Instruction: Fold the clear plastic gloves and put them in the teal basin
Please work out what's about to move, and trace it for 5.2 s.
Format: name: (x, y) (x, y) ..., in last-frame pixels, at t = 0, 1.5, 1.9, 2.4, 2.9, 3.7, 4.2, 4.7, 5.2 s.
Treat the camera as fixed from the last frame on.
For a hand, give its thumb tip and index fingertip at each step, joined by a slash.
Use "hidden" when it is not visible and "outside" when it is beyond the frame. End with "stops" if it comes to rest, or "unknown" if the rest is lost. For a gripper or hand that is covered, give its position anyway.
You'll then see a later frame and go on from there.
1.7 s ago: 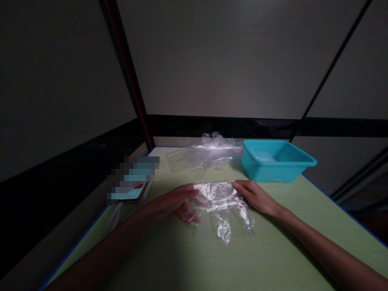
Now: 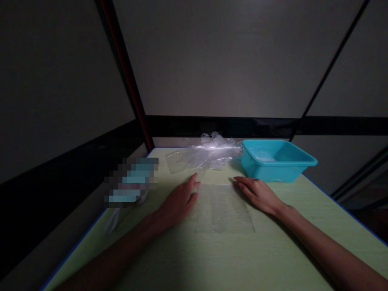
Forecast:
clear plastic glove: (223, 209) (222, 209) (219, 216) (221, 226) (221, 226) (216, 214) stops
left hand: (197, 194)/(199, 175) (198, 198)/(205, 197) (197, 195)/(203, 195) (196, 194)/(201, 194) (195, 195)/(200, 196) (193, 193)/(200, 189) (193, 194)/(200, 187) (205, 201)/(209, 185) (222, 218)/(220, 192)
right hand: (239, 185)/(232, 181) (245, 192)/(239, 192) (251, 201)/(244, 205) (253, 235)/(246, 237) (246, 242)/(228, 190) (223, 226)/(219, 189) (225, 227)/(219, 188) (223, 223)/(220, 186) (221, 224)/(218, 189)

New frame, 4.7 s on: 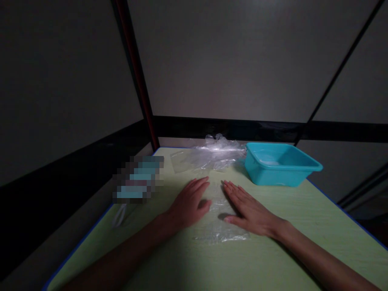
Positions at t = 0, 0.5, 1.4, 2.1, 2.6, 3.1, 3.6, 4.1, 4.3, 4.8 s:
left hand: (208, 201)/(212, 185) (224, 218)/(222, 193) unknown
right hand: (226, 223)/(223, 187) (223, 224)/(221, 190) (240, 239)/(227, 191) (231, 216)/(226, 184) (223, 225)/(220, 190) (223, 224)/(221, 190) (240, 189)/(232, 197) (238, 191)/(239, 204) (240, 190)/(243, 204) (238, 188)/(237, 204)

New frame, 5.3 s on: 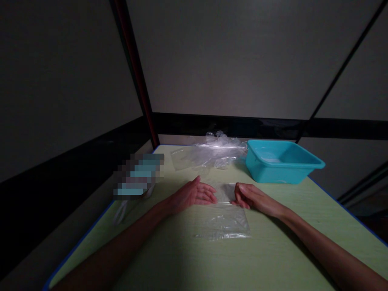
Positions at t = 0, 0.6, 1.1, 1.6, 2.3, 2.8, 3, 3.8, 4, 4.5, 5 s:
left hand: (201, 175)/(216, 193) (195, 169)/(210, 185) (201, 175)/(218, 194) (202, 176)/(218, 194) unknown
right hand: (239, 186)/(243, 204) (239, 196)/(247, 207) (251, 228)/(252, 237) (251, 236)/(259, 244) (252, 231)/(259, 244) (250, 231)/(256, 241) (250, 232)/(256, 241) (257, 224)/(253, 232) (255, 222)/(251, 229) (255, 217)/(250, 222) (253, 231)/(239, 209)

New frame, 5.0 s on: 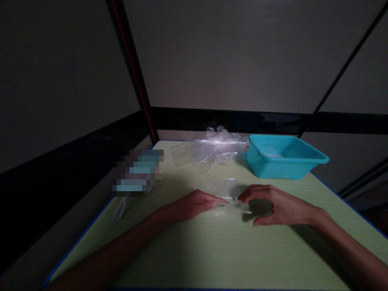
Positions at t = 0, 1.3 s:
left hand: (217, 205)/(229, 204) (220, 185)/(223, 189)
right hand: (255, 226)/(240, 204) (242, 196)/(245, 203)

